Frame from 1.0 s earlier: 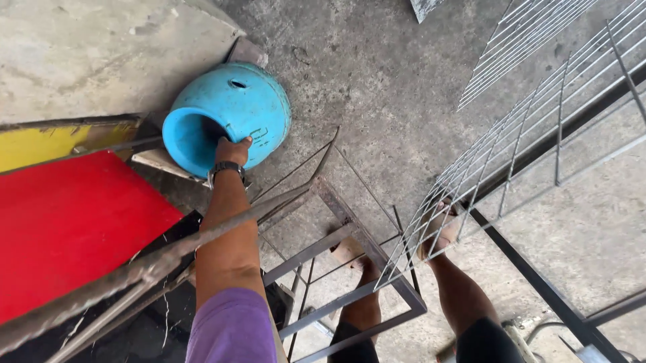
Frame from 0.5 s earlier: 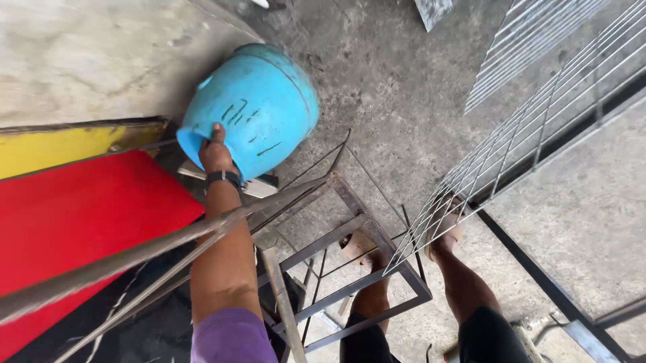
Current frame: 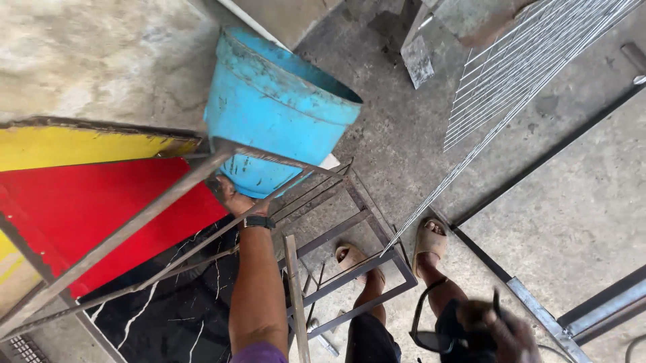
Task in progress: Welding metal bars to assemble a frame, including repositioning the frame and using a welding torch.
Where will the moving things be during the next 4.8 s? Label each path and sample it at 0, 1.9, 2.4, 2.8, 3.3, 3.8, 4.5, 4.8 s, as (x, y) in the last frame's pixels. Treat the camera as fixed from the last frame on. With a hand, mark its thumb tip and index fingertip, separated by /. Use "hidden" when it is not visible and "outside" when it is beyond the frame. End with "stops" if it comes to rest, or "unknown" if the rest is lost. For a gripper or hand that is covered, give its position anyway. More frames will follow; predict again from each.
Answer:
blue plastic pot: (278, 111) hidden outside outside outside outside outside outside
black safety glasses: (444, 335) hidden outside outside outside outside outside outside

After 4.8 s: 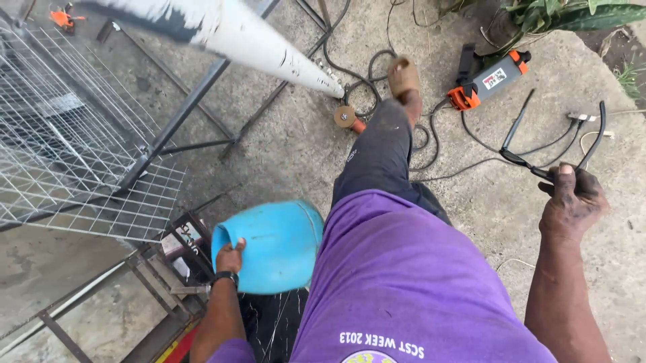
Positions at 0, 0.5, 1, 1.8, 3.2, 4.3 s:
blue plastic pot: (270, 247) (315, 223) (380, 192) outside outside outside
black safety glasses: (541, 168) outside outside outside outside outside
left hand: (242, 238)/(231, 244) (324, 220)/(316, 227) (398, 186)/(385, 207) outside outside outside
right hand: (566, 165)/(555, 171) outside outside outside outside outside

